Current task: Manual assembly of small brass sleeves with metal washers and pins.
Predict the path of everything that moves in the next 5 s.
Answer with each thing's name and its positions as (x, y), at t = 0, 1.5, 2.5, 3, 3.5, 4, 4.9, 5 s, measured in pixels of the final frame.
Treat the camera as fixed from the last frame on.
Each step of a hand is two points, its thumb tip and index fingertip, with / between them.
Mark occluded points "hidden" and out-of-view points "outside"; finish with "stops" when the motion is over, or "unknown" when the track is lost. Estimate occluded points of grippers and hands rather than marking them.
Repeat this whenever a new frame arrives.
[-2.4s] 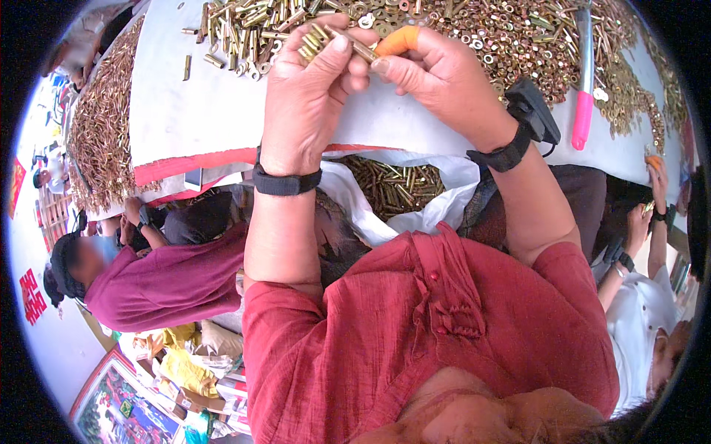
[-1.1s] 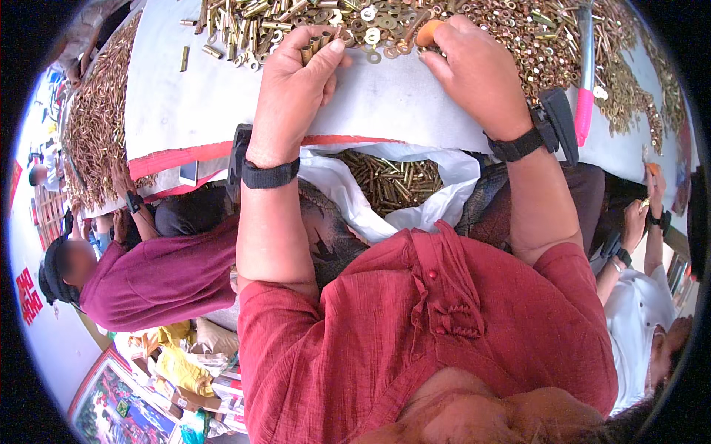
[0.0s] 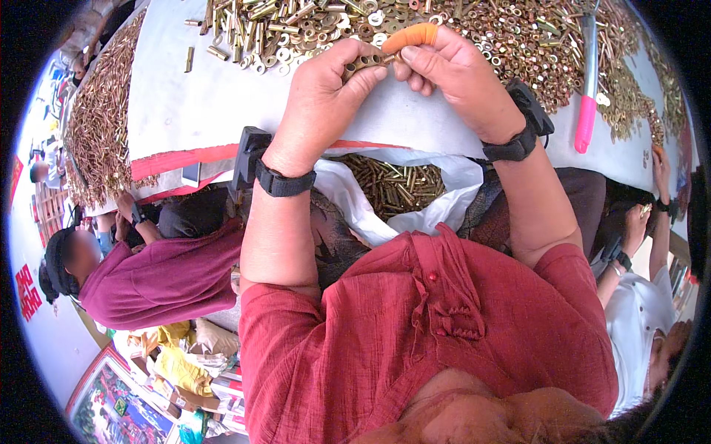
bunch of brass sleeves: (360, 65) (352, 55) (382, 87) (351, 49) (337, 49) (316, 53) (342, 69) (346, 68)
brass bolt with sleeve: hidden hidden hidden (425, 36) (383, 35) (354, 45) (365, 62) (368, 62)
left hand: (380, 76)/(377, 64) (371, 63)/(368, 56) (402, 96)/(407, 87) (365, 55)/(367, 46) (358, 50)/(359, 45) (329, 32)/(334, 33) (364, 73)/(361, 64) (366, 74)/(362, 65)
right hand: (406, 51)/(387, 47) (405, 43)/(393, 48) (435, 20)/(436, 4) (439, 13)/(447, 10) (415, 41)/(405, 30) (390, 62)/(385, 42) (402, 64)/(408, 49) (402, 60)/(408, 45)

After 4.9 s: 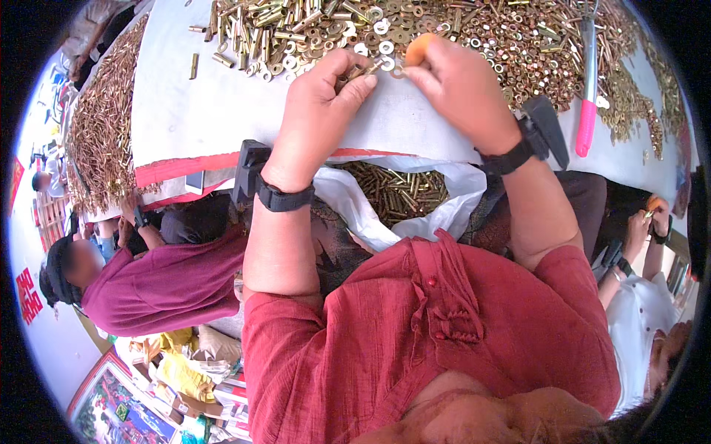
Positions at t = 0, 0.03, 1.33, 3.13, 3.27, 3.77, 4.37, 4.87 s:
bunch of brass sleeves: (349, 78) (352, 77) (339, 63) (362, 85) (371, 86) (360, 72) (357, 70) (369, 49)
brass bolt with sleeve: (370, 70) (373, 70) (360, 54) (381, 83) (387, 87) (385, 70) (379, 77) hidden
left hand: (370, 81)/(367, 73) (373, 82)/(368, 74) (364, 65)/(361, 66) (380, 94)/(376, 89) (385, 95)/(379, 88) (376, 74)/(378, 73) (380, 73)/(378, 73) (431, 81)/(422, 73)
right hand: (407, 72)/(413, 57) (408, 68)/(413, 54) (443, 66)/(441, 41) (402, 79)/(402, 69) (401, 84)/(412, 73) (412, 53)/(393, 57) (414, 54)/(397, 59) (490, 6)/(480, 2)

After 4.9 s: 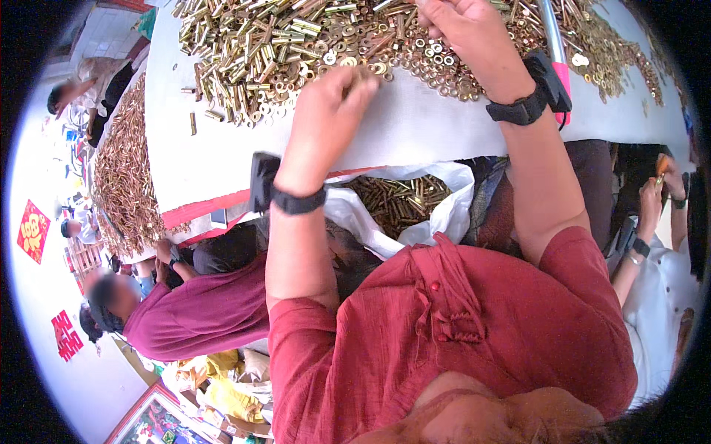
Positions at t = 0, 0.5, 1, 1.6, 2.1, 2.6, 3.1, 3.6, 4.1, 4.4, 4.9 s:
bunch of brass sleeves: (325, 80) (330, 59) (317, 93) (287, 109) (297, 115) (300, 122) (327, 103) (317, 111) (298, 107) (295, 108) (321, 110)
brass bolt with sleeve: hidden hidden hidden (325, 74) (313, 88) (301, 98) (344, 90) (338, 98) (315, 94) (313, 94) (338, 103)
flat metal washer: hidden hidden hidden hidden hidden hidden (352, 108) (352, 108) (352, 108) (355, 108) (335, 103)
left hand: (385, 94)/(379, 88) (339, 51)/(342, 58) (316, 84)/(330, 79) (273, 90)/(284, 83) (287, 90)/(296, 87) (289, 97)/(299, 96) (344, 104)/(344, 104) (335, 109)/(334, 103) (314, 107)/(314, 104) (311, 107)/(312, 101) (334, 115)/(336, 106)
right hand: (418, 2)/(411, 1) (389, 46)/(377, 37) (386, 35)/(381, 28) (361, 63)/(344, 43) (345, 90)/(329, 58) (365, 99)/(362, 85) (360, 86)/(361, 73) (349, 91)/(345, 81) (357, 73)/(350, 61) (367, 110)/(356, 93) (347, 102)/(336, 87)

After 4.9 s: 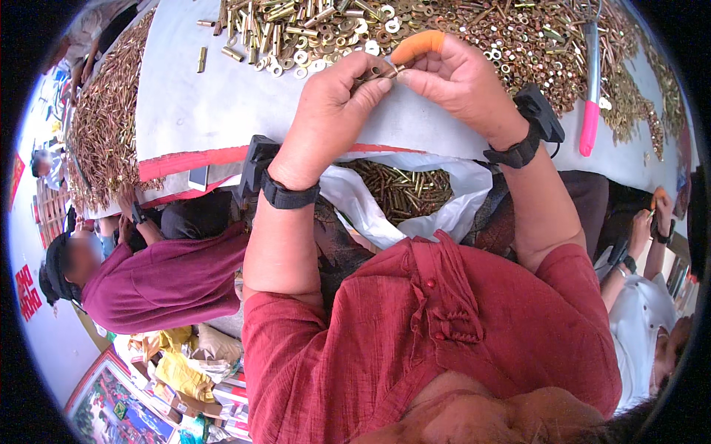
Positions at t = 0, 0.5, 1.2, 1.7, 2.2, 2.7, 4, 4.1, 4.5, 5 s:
bunch of brass sleeves: (369, 75) (337, 62) (359, 69) (366, 72) (367, 77) (372, 79) (372, 69) (372, 70) (375, 72) hidden
brass bolt with sleeve: (392, 73) (361, 52) (382, 65) (388, 70) (389, 78) (392, 80) (397, 66) (397, 67) (398, 65) hidden
single brass sleeve: (202, 59) (202, 59) (202, 59) (202, 59) (202, 59) (202, 59) (202, 59) (202, 59) (202, 59) (187, 64)
flat metal washer: (394, 71) (362, 52) (380, 66) hidden hidden hidden hidden hidden hidden hidden
left hand: (384, 84)/(386, 76) (357, 66)/(355, 65) (375, 77)/(368, 71) (383, 83)/(375, 76) (384, 90)/(378, 87) (389, 91)/(385, 86) (393, 78)/(390, 79) (392, 78)/(390, 78) (390, 83)/(394, 83) (204, 47)/(194, 54)
right hand: (405, 75)/(394, 56) (433, 56)/(430, 35) (410, 58)/(401, 50) (405, 64)/(392, 55) (404, 73)/(395, 67) (411, 78)/(404, 67) (425, 49)/(412, 61) (432, 44)/(413, 58) (426, 44)/(407, 56) (424, 48)/(408, 49)

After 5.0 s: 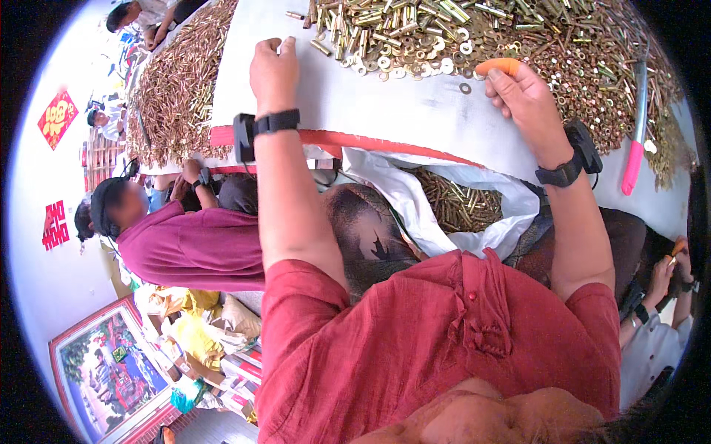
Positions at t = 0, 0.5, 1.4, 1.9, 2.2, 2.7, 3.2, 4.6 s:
bunch of brass sleeves: hidden hidden (312, 49) (341, 60) (390, 62) (440, 69) (430, 66) (421, 66)
left hand: (295, 36)/(283, 40) (371, 46)/(337, 50) (317, 40)/(317, 40) (327, 39)/(333, 31) (373, 32)/(387, 29) (411, 39)/(440, 40) (429, 45)/(432, 40) (434, 60)/(431, 50)
right hand: (493, 72)/(478, 71) (482, 78)/(471, 68) (481, 78)/(470, 70) (483, 82)/(474, 72) (481, 83)/(471, 73) (455, 110)/(463, 100) (459, 100)/(461, 89) (558, 63)/(553, 56)

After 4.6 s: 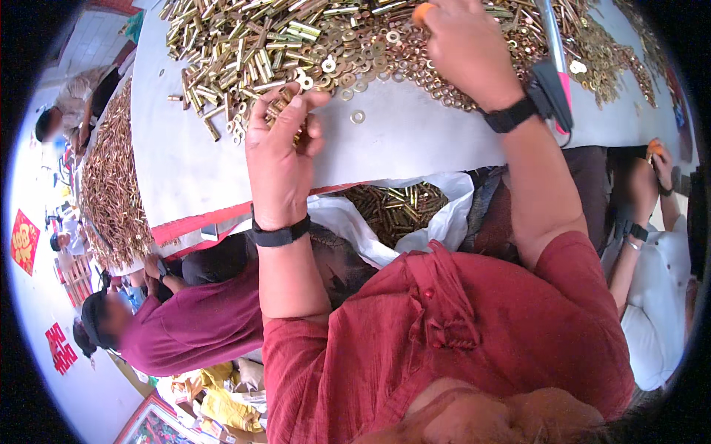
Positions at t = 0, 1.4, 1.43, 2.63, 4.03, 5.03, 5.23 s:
bunch of brass sleeves: (286, 111) (310, 111) (311, 111) (282, 109) (317, 121) (284, 120) (289, 121)
brass bolt with sleeve: hidden hidden hidden (329, 107) (337, 106) (305, 104) (311, 103)
flat metal washer: (358, 115) (358, 115) (358, 115) hidden (332, 106) hidden hidden
left hand: (294, 99)/(290, 88) (332, 109)/(324, 97) (332, 109)/(325, 98) (305, 98)/(305, 82) (338, 120)/(331, 106) (307, 115)/(302, 107) (313, 114)/(307, 105)
right hand: (436, 29)/(429, 23) (421, 34)/(417, 24) (420, 35)/(417, 26) (353, 117)/(324, 80) (350, 97)/(340, 90) (383, 89)/(376, 74) (356, 101)/(344, 80)

